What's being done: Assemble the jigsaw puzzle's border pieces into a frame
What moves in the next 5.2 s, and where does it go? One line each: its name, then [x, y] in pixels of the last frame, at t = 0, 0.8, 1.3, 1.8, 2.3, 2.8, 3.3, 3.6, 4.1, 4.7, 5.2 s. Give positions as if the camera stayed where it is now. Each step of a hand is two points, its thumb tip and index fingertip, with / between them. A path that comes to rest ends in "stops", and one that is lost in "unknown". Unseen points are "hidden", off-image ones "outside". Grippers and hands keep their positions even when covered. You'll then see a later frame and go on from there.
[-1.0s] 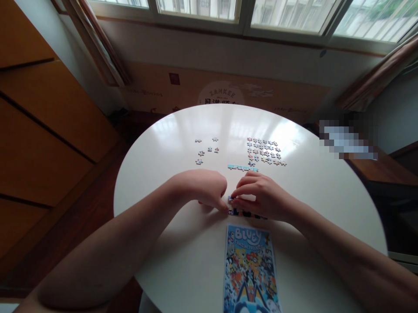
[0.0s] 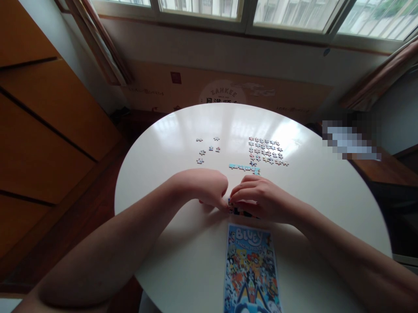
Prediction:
left hand: [230, 211]/[209, 208] [228, 211]/[210, 208] [228, 211]/[209, 207] [224, 202]/[208, 201] [232, 203]/[207, 199] [235, 194]/[211, 199] [236, 150]/[226, 168] [227, 134]/[223, 157] [183, 112]/[189, 138] [191, 131]/[194, 136] [190, 143]/[193, 146]
right hand: [236, 206]/[232, 209] [237, 214]/[230, 215] [240, 205]/[234, 208] [250, 192]/[246, 197] [265, 172]/[260, 176] [269, 173]/[265, 175] [279, 158]/[281, 179] [278, 157]/[276, 178] [285, 161]/[283, 181] [283, 159]/[280, 181] [284, 157]/[280, 180]

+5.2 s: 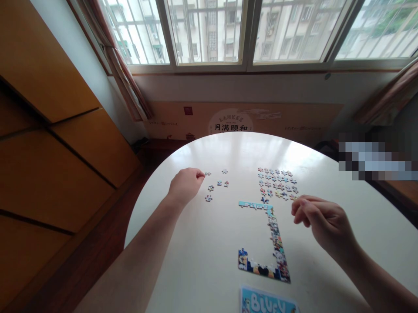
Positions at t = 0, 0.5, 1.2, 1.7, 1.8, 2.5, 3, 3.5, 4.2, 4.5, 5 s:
multicolored jigsaw piece: [208, 198] [208, 198] [208, 198] [209, 199] [209, 199] [210, 200] [214, 201] [240, 209] [252, 230] [252, 230] [255, 232]
left hand: [202, 179]/[204, 181] [202, 195]/[206, 197] [203, 196]/[204, 202] [204, 198]/[205, 204] [205, 199]/[205, 204] [202, 206]/[206, 204] [209, 206]/[209, 203] [239, 216]/[235, 208] [253, 231]/[253, 224] [254, 231]/[250, 222] [255, 230]/[250, 221]
right hand: [300, 202]/[301, 228] [302, 202]/[302, 228] [299, 203]/[298, 229] [299, 204]/[298, 230] [298, 204]/[298, 230] [297, 204]/[297, 229] [295, 207]/[294, 231] [269, 224]/[261, 225] [260, 237]/[256, 239] [262, 238]/[257, 242] [264, 241]/[259, 241]

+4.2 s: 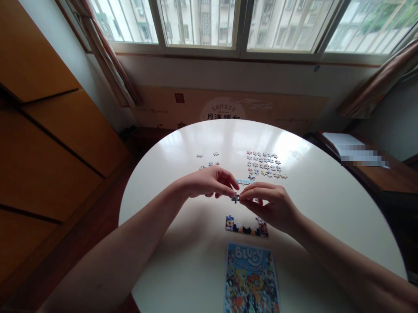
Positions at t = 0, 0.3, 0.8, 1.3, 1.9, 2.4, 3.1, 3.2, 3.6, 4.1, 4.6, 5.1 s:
multicolored jigsaw piece: [236, 197] [236, 197] [239, 200] [239, 201] [236, 205] [236, 207] stops
left hand: [237, 197]/[237, 194] [237, 197]/[235, 192] [240, 199]/[236, 193] [239, 200]/[235, 194] [238, 204]/[233, 199] [233, 206]/[229, 200] [224, 217]/[219, 214] [226, 218]/[222, 215] [233, 218]/[228, 216] [234, 219]/[228, 216] [234, 218]/[228, 216] [233, 215]/[227, 216]
right hand: [243, 203]/[240, 204] [245, 202]/[240, 205] [246, 205]/[242, 206] [245, 207]/[242, 207] [244, 210]/[241, 212] [244, 213]/[241, 210] stops

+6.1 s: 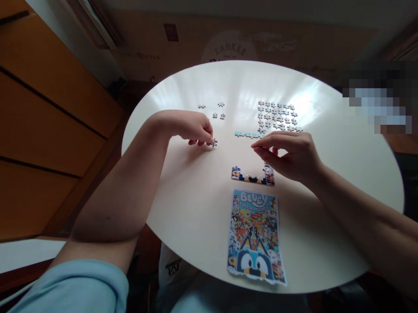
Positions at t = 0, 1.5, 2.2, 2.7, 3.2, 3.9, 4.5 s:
multicolored jigsaw piece: [214, 143] [211, 148] [209, 147] [205, 145] stops
left hand: [211, 148]/[206, 150] [206, 150]/[199, 149] [208, 150]/[199, 149] [193, 95]/[193, 104] [211, 117]/[210, 116] [206, 117]/[207, 119] [216, 116]/[219, 118]
right hand: [258, 151]/[254, 154] [258, 148]/[255, 152] [256, 149]/[252, 152] [269, 136]/[265, 139] [270, 135]/[265, 138] [270, 136]/[264, 139] [267, 137]/[261, 140]

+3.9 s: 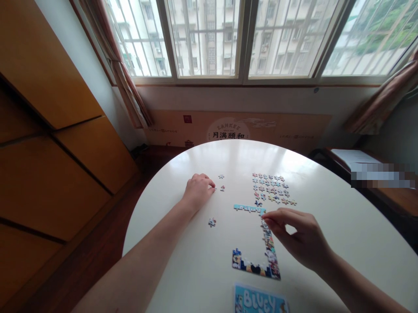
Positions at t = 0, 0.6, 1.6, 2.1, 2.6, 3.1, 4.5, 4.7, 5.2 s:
blue and teal jigsaw piece: [214, 187] [222, 190] [248, 223] [247, 225] [248, 225] [251, 236] [215, 199] [212, 201] [211, 199]
left hand: [213, 189]/[214, 189] [222, 193]/[224, 193] [247, 213]/[249, 214] [245, 223]/[242, 229] [246, 228]/[243, 233] [247, 239]/[245, 238] [212, 200]/[211, 203] [207, 205]/[205, 207] [192, 184]/[195, 185]
right hand: [269, 222]/[265, 225] [266, 223]/[262, 226] [257, 231]/[253, 233] [256, 233]/[252, 235] [259, 233]/[255, 234] [259, 238]/[258, 240] [262, 227]/[258, 230] [263, 228]/[258, 231] [266, 225]/[259, 227]

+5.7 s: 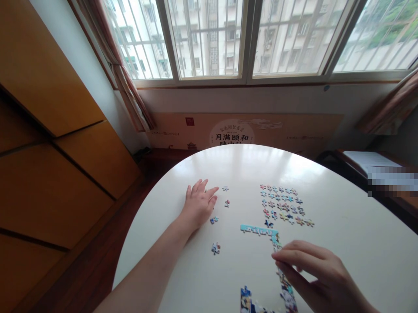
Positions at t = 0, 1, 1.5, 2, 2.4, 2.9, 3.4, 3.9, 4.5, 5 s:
pale blue jigsaw piece: [225, 189] [219, 197] [219, 198] [219, 186] [266, 239] [271, 245] [272, 239] [273, 243] stops
left hand: [214, 196]/[217, 189] [214, 197]/[216, 191] [216, 200]/[218, 198] [222, 196]/[220, 188] [266, 240]/[266, 237] [271, 248]/[270, 238] [273, 251]/[271, 240] [272, 251]/[271, 241] [270, 252]/[271, 245] [271, 251]/[270, 244]
right hand: [285, 264]/[274, 264] [285, 263]/[275, 265] [283, 267]/[275, 270] [283, 259]/[277, 263] [278, 255]/[274, 247] stops

